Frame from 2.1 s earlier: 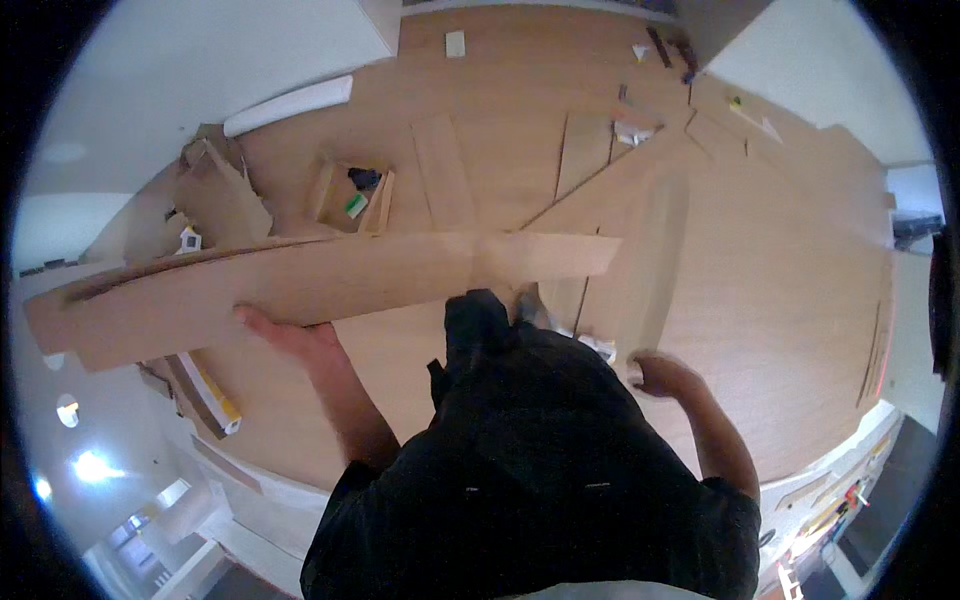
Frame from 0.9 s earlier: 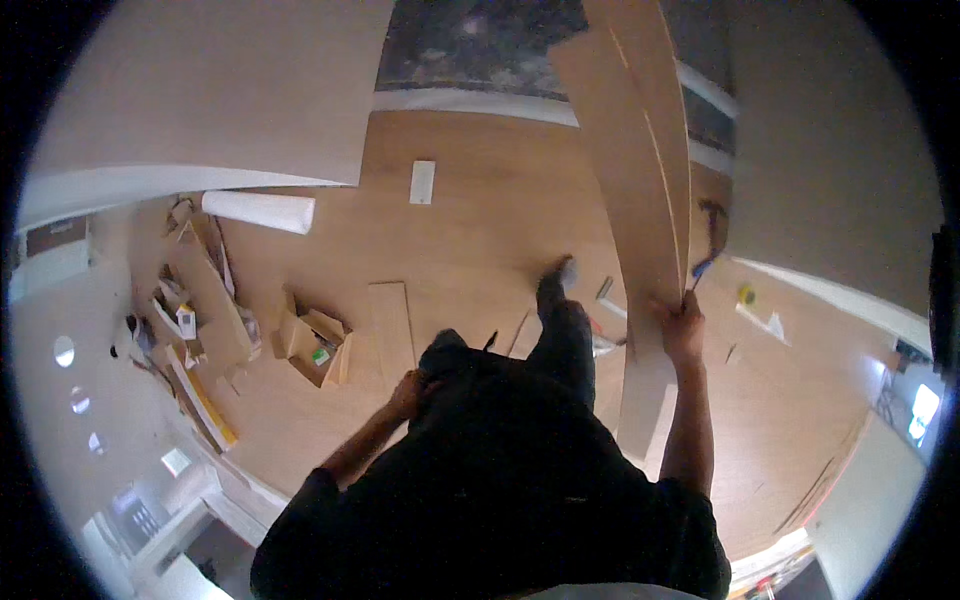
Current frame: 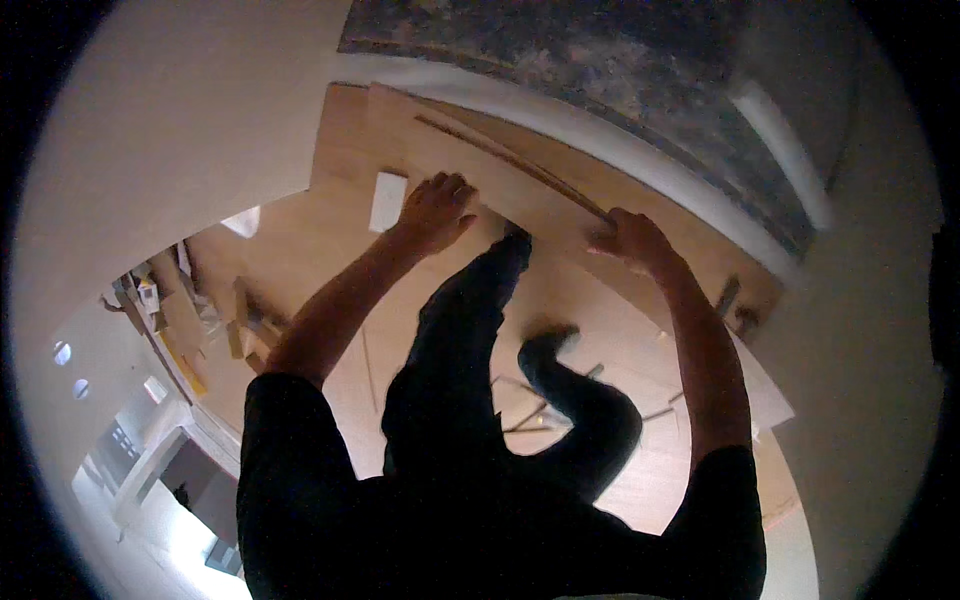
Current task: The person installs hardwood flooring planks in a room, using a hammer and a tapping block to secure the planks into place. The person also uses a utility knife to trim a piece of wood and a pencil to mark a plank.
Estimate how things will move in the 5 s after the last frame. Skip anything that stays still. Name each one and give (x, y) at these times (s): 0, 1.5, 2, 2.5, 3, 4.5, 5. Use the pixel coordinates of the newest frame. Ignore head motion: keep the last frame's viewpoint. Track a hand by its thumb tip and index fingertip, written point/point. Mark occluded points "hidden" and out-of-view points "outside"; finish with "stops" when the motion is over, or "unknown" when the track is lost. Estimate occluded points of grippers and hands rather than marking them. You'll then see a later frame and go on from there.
short wooden flooring plank: (487, 180) (533, 177) (459, 153) (420, 156) (424, 151) (464, 161) (467, 158)
long wooden flooring plank: (630, 262) (696, 241) (658, 236) (641, 229) (636, 226) (606, 216) (598, 209)
left hand: (472, 220)/(472, 191) (478, 181)/(500, 153) (421, 179)/(433, 142) (381, 163)/(408, 129) (386, 151)/(402, 124) (396, 152)/(408, 124) (394, 153)/(413, 120)
right hand: (589, 240)/(608, 223) (676, 213)/(678, 212) (684, 259)/(691, 250) (671, 278)/(675, 273) (665, 276)/(668, 270) (517, 188)/(519, 153) (516, 185)/(520, 151)

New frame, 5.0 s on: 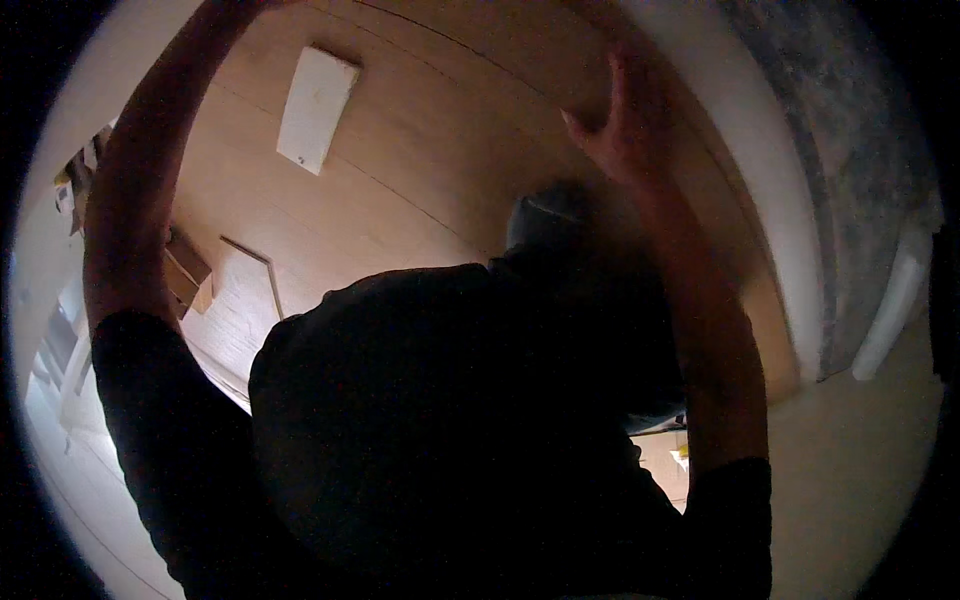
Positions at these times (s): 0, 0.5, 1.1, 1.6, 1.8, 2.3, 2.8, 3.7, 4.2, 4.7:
short wooden flooring plank: (487, 21) (448, 10) outside (441, 15) (436, 25) (446, 17) (417, 26) (413, 31) (429, 23) outside
long wooden flooring plank: (723, 240) (732, 224) (737, 227) (768, 210) (759, 214) (784, 210) (788, 206) (761, 186) (768, 181) (761, 211)
right hand: (575, 105)/(619, 50) (572, 120)/(632, 58) (577, 116)/(626, 54) (607, 106)/(669, 55) (606, 106)/(668, 60) (623, 114)/(690, 62) (635, 108)/(686, 65) (611, 106)/(661, 56) (607, 102)/(656, 51) (609, 100)/(654, 53)

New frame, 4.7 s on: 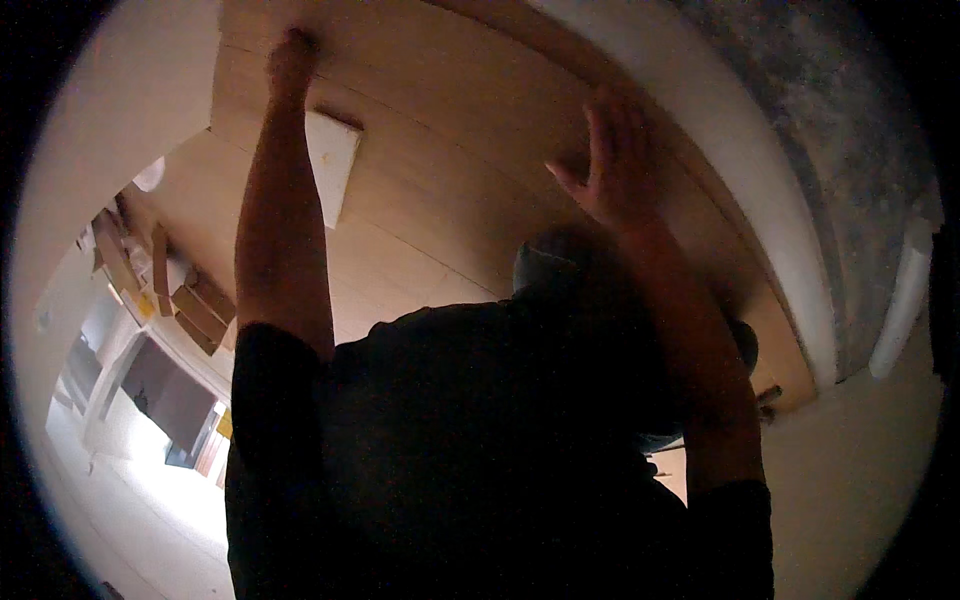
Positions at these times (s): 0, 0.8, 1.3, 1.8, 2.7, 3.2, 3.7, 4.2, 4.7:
short wooden flooring plank: (405, 57) (375, 50) (374, 42) (400, 40) (388, 15) outside outside outside outside
long wooden flooring plank: (717, 247) (697, 254) (706, 244) (721, 309) (735, 270) (729, 228) (741, 196) (744, 182) (747, 185)
left hand: (311, 42)/(303, 34) (428, 97)/(461, 29) (432, 94)/(467, 30) (457, 70)/(475, 35) (513, 77)/(532, 47) (547, 33)/(569, 10) (561, 16)/outside (562, 13)/outside (558, 38)/outside
right hand: (567, 158)/(600, 109) (709, 320)/(722, 305) (710, 308)/(721, 292) (700, 317)/(709, 298) (754, 313)/(775, 305) (737, 311)/(774, 285) (759, 297)/(792, 269) (765, 288)/(804, 264) (788, 279)/(807, 270)

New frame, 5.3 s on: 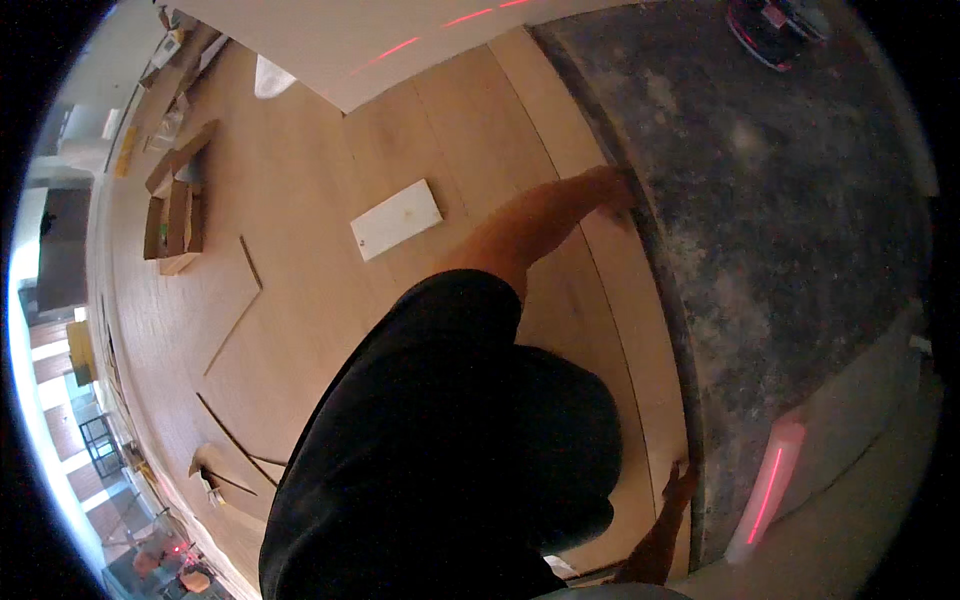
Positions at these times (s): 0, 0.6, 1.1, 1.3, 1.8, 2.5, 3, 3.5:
short wooden flooring plank: (564, 120) (573, 155) (573, 169) (574, 155) (562, 126) (552, 114) (564, 133) (558, 103)
long wooden flooring plank: (660, 390) (635, 419) (639, 423) (637, 407) (649, 396) (656, 401) (627, 397) (649, 381)
left hand: (625, 231)/(630, 205) (615, 251)/(628, 229) (601, 249)/(629, 228) (599, 240)/(623, 220) (584, 179)/(606, 160) (581, 169)/(602, 151) (591, 209)/(610, 189) (605, 183)/(620, 169)
right hand: (677, 461)/(693, 460) (663, 482)/(678, 476) (682, 455)/(693, 450) (686, 444)/(698, 440) (707, 475)/(701, 479) (708, 472)/(705, 472) (686, 471)/(694, 468) (679, 406)/(686, 397)

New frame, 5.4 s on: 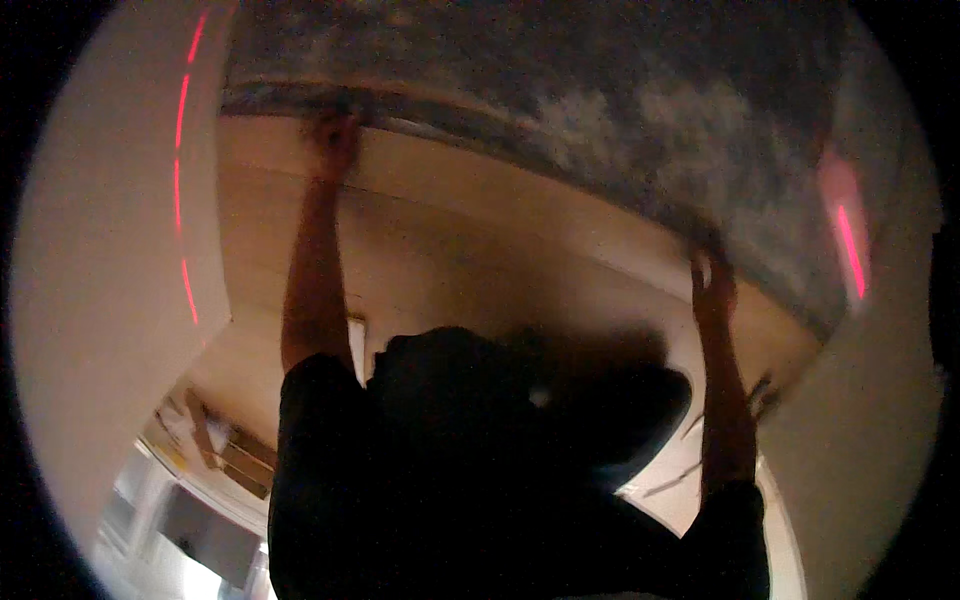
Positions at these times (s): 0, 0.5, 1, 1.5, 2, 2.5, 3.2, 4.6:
short wooden flooring plank: (300, 147) (363, 137) (320, 176) (293, 168) (287, 172) (301, 139) stops
long wooden flooring plank: (638, 247) (663, 224) (652, 234) (647, 219) (676, 221) stops
claw hammer: (765, 405) (765, 405) (765, 405) (765, 405) (765, 405) (754, 401) (730, 413) (517, 305)
flat black metal pull bar: (758, 391) (758, 391) (758, 391) (758, 391) (758, 391) (758, 391) hidden (354, 203)
left hand: (360, 114)/(359, 114) (507, 166)/(513, 139) (498, 192)/(501, 162) (490, 175)/(494, 158) (456, 199)/(460, 155) (400, 313)/(400, 262) (399, 386)/(364, 356) (369, 245)/(346, 223)
right hand: (699, 266)/(718, 251) (696, 245)/(700, 228) (721, 261)/(725, 252) (715, 271)/(719, 254) (740, 411)/(751, 413) (744, 398)/(752, 397) (706, 391)/(715, 389) (484, 301)/(505, 280)

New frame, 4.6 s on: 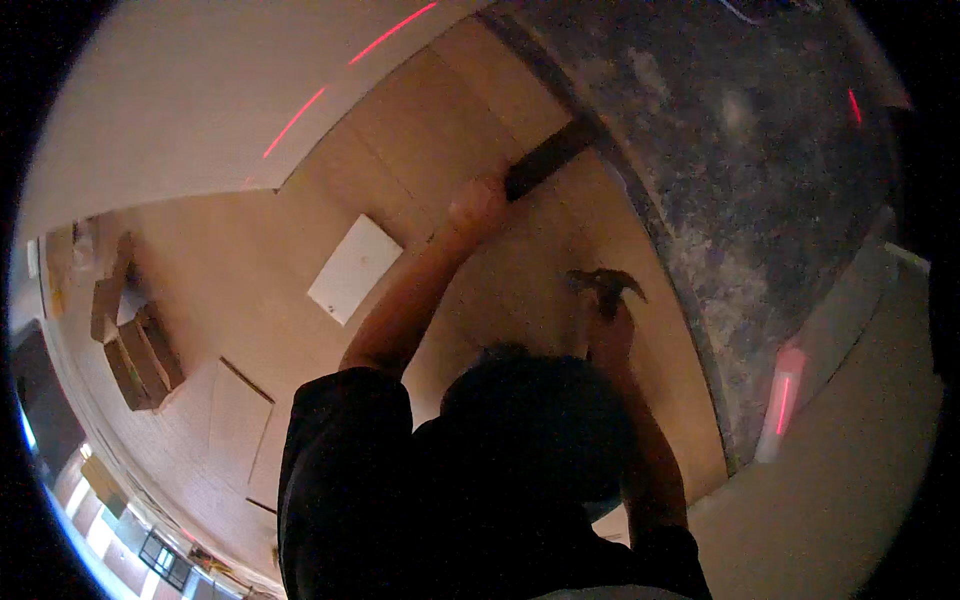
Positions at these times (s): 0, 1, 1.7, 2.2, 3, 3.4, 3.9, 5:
claw hammer: (606, 310) (513, 254) (478, 274) (518, 251) (483, 257) (631, 470) (616, 500) (636, 428)
flat black metal pull bar: (537, 165) (501, 196) (575, 144) (560, 130) (510, 152) (486, 164) (601, 292) (640, 362)
left hand: (524, 200)/(507, 172) (572, 148)/(560, 131) (571, 155)/(555, 139) (562, 144)/(545, 127) (567, 137)/(558, 123) (556, 139)/(538, 101) (662, 282)/(666, 244) (671, 333)/(684, 305)
right hand: (586, 295)/(596, 291) (493, 243)/(499, 238) (452, 248)/(459, 250) (505, 235)/(508, 239) (464, 230)/(467, 240) (632, 452)/(633, 440) (623, 485)/(619, 475) (627, 421)/(630, 415)

